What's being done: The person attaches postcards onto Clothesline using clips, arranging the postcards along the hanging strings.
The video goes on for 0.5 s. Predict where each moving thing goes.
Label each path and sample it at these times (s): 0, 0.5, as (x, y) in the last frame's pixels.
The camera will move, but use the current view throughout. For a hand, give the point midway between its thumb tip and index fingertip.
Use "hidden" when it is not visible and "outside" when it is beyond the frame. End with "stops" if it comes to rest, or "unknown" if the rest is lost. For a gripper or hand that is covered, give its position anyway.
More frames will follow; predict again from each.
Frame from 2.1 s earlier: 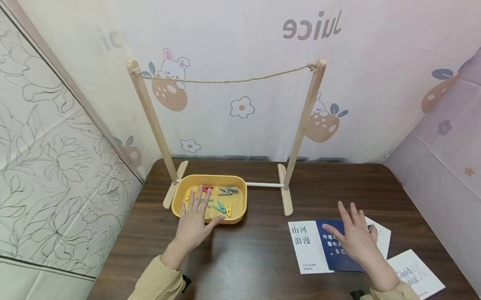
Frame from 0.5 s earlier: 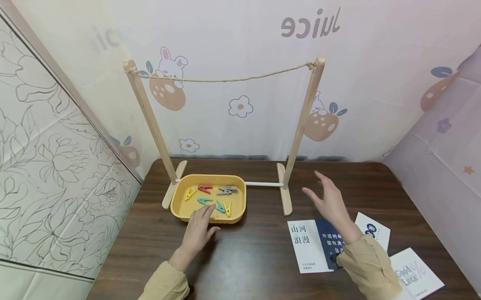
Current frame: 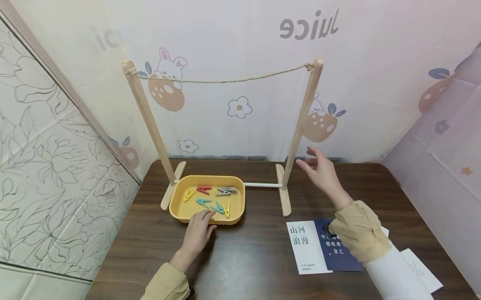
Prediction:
right hand: (312, 154) (304, 142)

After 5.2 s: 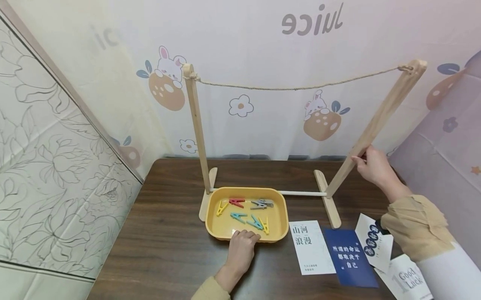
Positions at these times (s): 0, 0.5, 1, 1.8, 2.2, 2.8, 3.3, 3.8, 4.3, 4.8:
left hand: (263, 239) (263, 240) (268, 240) (263, 230) (260, 224) stops
right hand: (365, 154) (365, 156) (361, 161) (341, 200) (328, 213) (306, 224) (295, 227) stops

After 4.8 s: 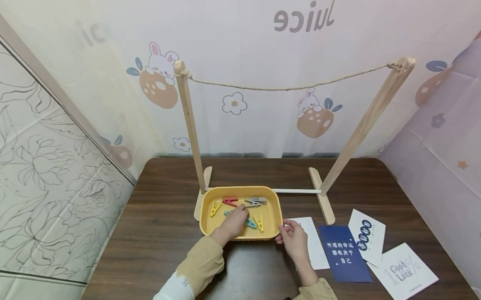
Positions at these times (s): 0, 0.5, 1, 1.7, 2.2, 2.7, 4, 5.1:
white postcard with large black Chinese characters: (312, 243) (312, 243) (312, 243) (312, 243) (312, 243) (303, 242) (305, 247) (319, 252)
left hand: (252, 221) (253, 219) (254, 217) (256, 220) (256, 222) (255, 223) (258, 223) (265, 220)
right hand: (288, 225) (289, 225) (288, 225) (311, 235) (318, 237) (314, 242) (318, 242) (333, 238)

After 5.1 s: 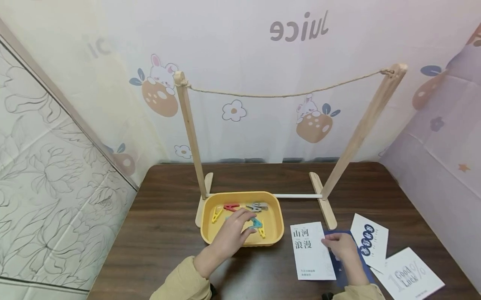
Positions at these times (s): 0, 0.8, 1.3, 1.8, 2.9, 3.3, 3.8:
teal clothespin: (256, 223) (269, 213) (281, 195) (296, 163) (329, 117) (339, 98) (339, 85)
white postcard with large black Chinese characters: (312, 251) (320, 237) (328, 221) (341, 198) (353, 158) (354, 145) (353, 132)
left hand: (265, 224) (280, 215) (293, 196) (311, 165) (346, 111) (358, 89) (356, 76)
right hand: (334, 242) (345, 232) (355, 215) (372, 191) (384, 154) (383, 141) (384, 127)

